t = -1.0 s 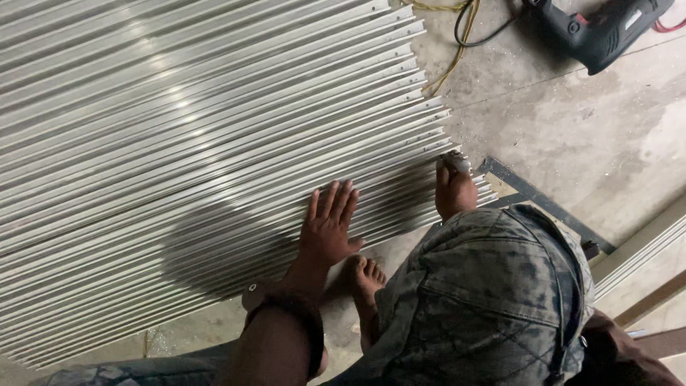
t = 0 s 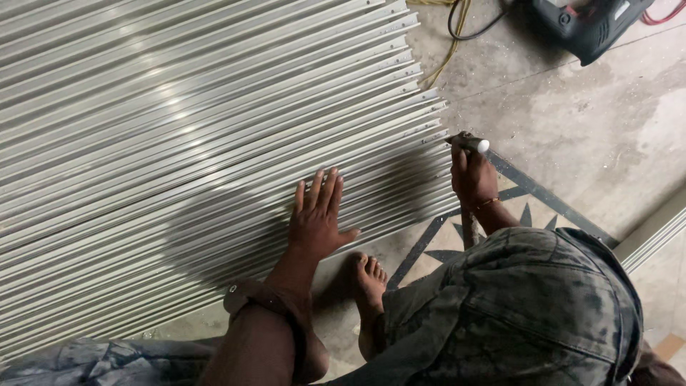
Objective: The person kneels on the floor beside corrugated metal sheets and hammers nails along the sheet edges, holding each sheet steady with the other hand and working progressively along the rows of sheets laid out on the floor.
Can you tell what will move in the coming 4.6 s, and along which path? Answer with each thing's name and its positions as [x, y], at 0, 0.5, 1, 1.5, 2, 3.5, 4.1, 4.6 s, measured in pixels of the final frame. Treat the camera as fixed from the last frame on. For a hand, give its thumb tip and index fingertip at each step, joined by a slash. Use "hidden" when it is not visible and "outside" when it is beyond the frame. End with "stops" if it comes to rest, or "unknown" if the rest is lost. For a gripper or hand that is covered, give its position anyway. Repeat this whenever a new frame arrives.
ball-peen hammer: [467, 152] [455, 148] [451, 150] [437, 155] [440, 149] [446, 133] [438, 135] [435, 134]
right hand: [457, 150]/[460, 155] [441, 149]/[444, 144] [437, 148]/[441, 145] [424, 154]/[427, 152] [425, 146]/[424, 158] [430, 132]/[436, 127] [419, 137]/[427, 142] [417, 138]/[419, 147]

